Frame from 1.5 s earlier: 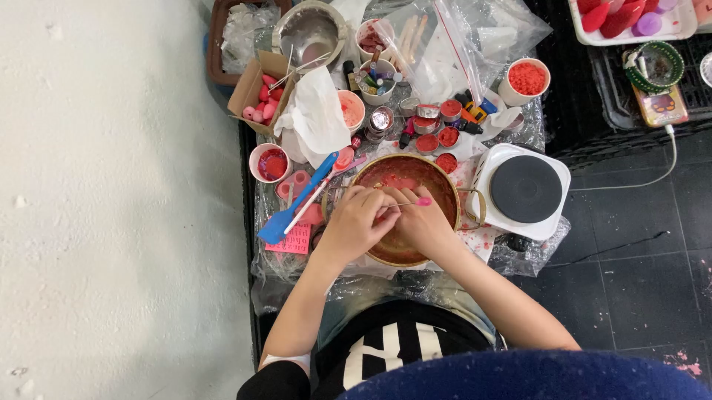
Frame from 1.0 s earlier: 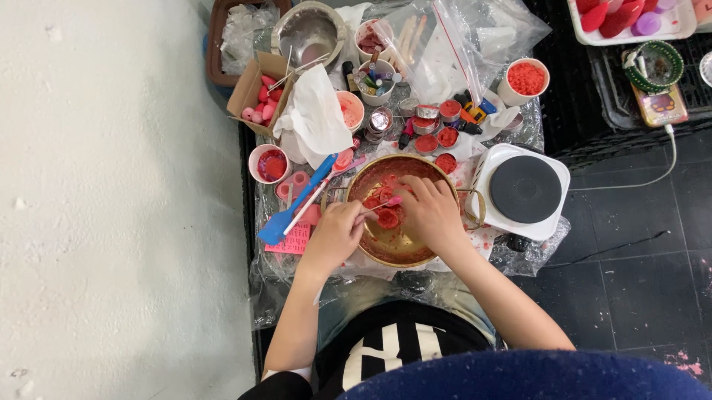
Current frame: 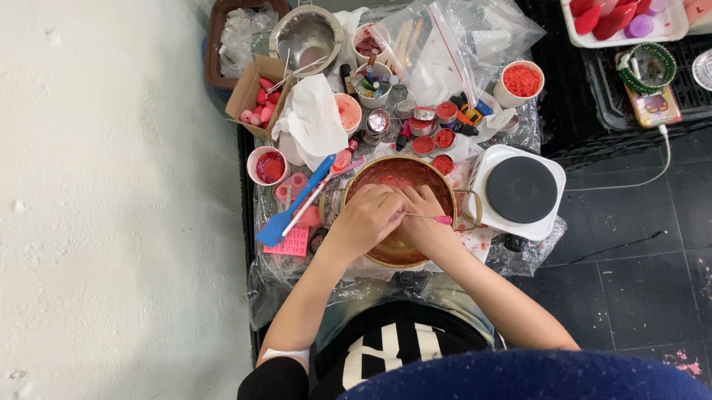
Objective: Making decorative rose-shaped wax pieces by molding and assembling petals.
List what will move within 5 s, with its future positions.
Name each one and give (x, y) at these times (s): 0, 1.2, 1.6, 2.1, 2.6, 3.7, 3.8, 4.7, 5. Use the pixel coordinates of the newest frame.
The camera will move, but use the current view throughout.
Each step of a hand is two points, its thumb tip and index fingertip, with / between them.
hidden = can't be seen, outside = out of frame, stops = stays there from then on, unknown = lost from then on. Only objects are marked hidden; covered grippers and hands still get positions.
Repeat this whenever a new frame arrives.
pink-handled metal sculpting tool: (429, 218) (373, 193) (323, 192) (309, 199) (310, 199) (318, 203) stops
metal tweezers: hidden (388, 203) (371, 208) (365, 211) stops
small tin of crumbly red wax: (444, 139) (444, 139) (444, 139) (442, 131) (445, 169) (528, 182) stops
small tin of smooth red wax: (422, 144) (422, 144) (422, 144) (422, 144) (422, 144) (422, 144) (422, 144) (486, 162) (501, 178)
left hand: (402, 214)/(394, 209) (374, 208)/(367, 202) (351, 210)/(348, 205) (343, 212)/(323, 224) (343, 211)/(324, 223) (345, 213)/(327, 226) (346, 214)/(335, 220) (347, 212)/(337, 217) (344, 215)/(332, 225)
right hand: (397, 220)/(394, 206) (393, 211)/(394, 199) (449, 156)/(448, 142) (434, 149)/(442, 123) (444, 190)/(437, 160) (458, 168)/(452, 150) (443, 160)/(436, 144) (483, 175)/(499, 157) (496, 190)/(511, 171)

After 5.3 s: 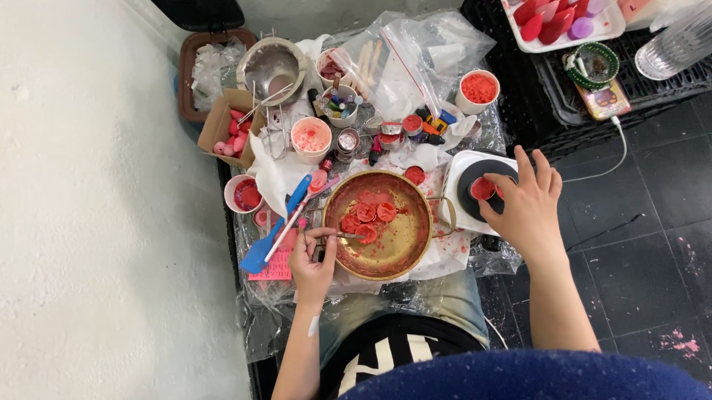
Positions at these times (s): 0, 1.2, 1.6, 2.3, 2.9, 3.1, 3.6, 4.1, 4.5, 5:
pink-handled metal sculpting tool: (304, 230) (300, 216) (316, 221) (324, 216) (344, 205) (337, 203) (331, 200) (347, 203) (323, 216) (363, 206)
metal tweezers: (347, 236) (357, 228) (376, 222) (379, 230) (401, 216) (399, 218) (387, 226) (385, 233) (372, 234) (375, 229)
left hand: (331, 237)/(316, 252) (338, 230)/(321, 243) (320, 235)/(339, 234) (354, 230)/(334, 237) (357, 226)/(340, 242) (361, 229)/(347, 231) (362, 227)/(335, 239) (370, 237)/(360, 231) (342, 225)/(351, 225) (367, 233)/(369, 232)
right hand: (484, 203)/(489, 177) (375, 235)/(372, 223) (391, 228)/(388, 218) (397, 235)/(394, 226) (412, 224)/(409, 214) (413, 225)/(410, 216) (412, 230)/(408, 224) (404, 238)/(401, 228) (391, 244)/(389, 234) (389, 224)/(395, 223)

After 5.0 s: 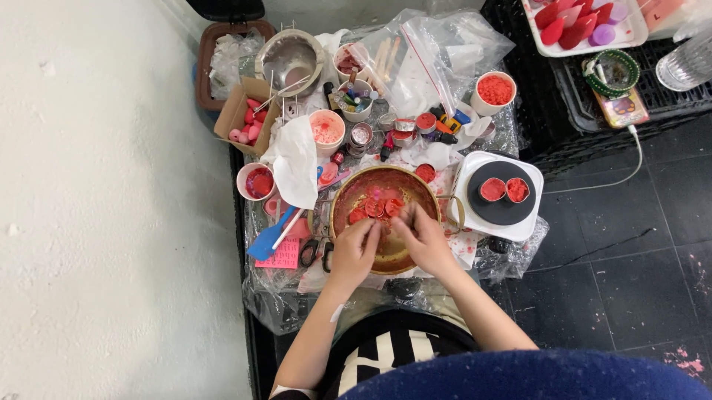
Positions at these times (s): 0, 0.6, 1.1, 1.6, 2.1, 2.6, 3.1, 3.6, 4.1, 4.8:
pink-handled metal sculpting tool: (375, 200) (407, 189) (400, 193) (393, 197) (408, 201) (395, 221) stops
metal tweezers: (386, 223) (378, 218) (380, 215) (296, 219) hidden hidden hidden hidden hidden hidden
left hand: (377, 227)/(379, 226) (370, 232)/(371, 224) (383, 219)/(379, 214) (292, 223)/(301, 218) (322, 233)/(310, 220) (326, 232)/(305, 209) (323, 211)/(316, 205) (323, 209)/(316, 208) (321, 205)/(317, 196) (310, 213)/(304, 214)
right hand: (400, 220)/(406, 219) (396, 200)/(395, 202) (387, 223)/(389, 213) (395, 212)/(395, 207) (405, 209)/(408, 198) (398, 225)/(390, 219) stops

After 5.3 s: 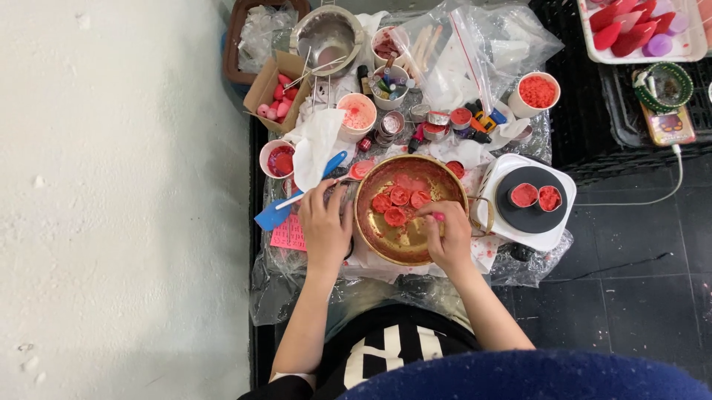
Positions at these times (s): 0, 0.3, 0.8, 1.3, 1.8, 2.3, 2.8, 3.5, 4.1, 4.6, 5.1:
pink-handled metal sculpting tool: (428, 217) (443, 219) (576, 218) (569, 213) (577, 213) (575, 208) (577, 208) (579, 210) stops
left hand: (350, 204)/(345, 191) (334, 218)/(332, 201) (331, 203)/(322, 188) (330, 200)/(325, 186) stops
right hand: (429, 215)/(425, 212) (440, 215)/(437, 212) (588, 217)/(580, 214) (580, 210)/(571, 208) (586, 210)/(578, 208) (584, 206)/(577, 204) (584, 207)/(575, 203) (589, 210)/(579, 206) (585, 212)/(577, 207) (589, 212)/(580, 207) (584, 215)/(576, 210)

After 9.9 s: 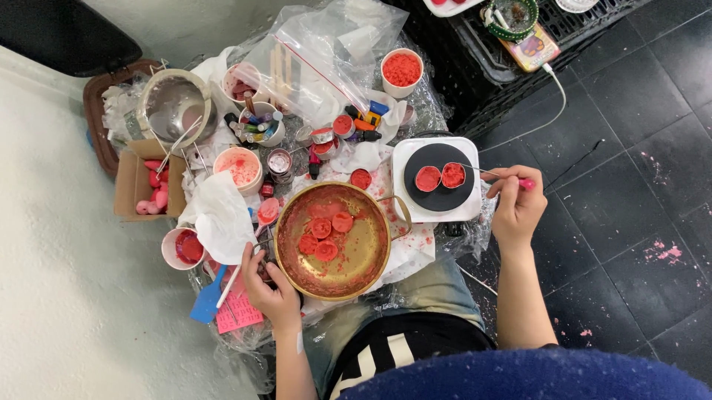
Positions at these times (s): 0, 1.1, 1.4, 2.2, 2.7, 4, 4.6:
pink-handled metal sculpting tool: (501, 177) (495, 180) (496, 182) (462, 190) (470, 190) (490, 186) (489, 186)
right hand: (512, 175)/(506, 174) (504, 178)/(497, 175) (506, 179)/(498, 177) (468, 188)/(461, 186) (475, 188)/(469, 186) (492, 179)/(488, 181) (498, 180)/(490, 178)

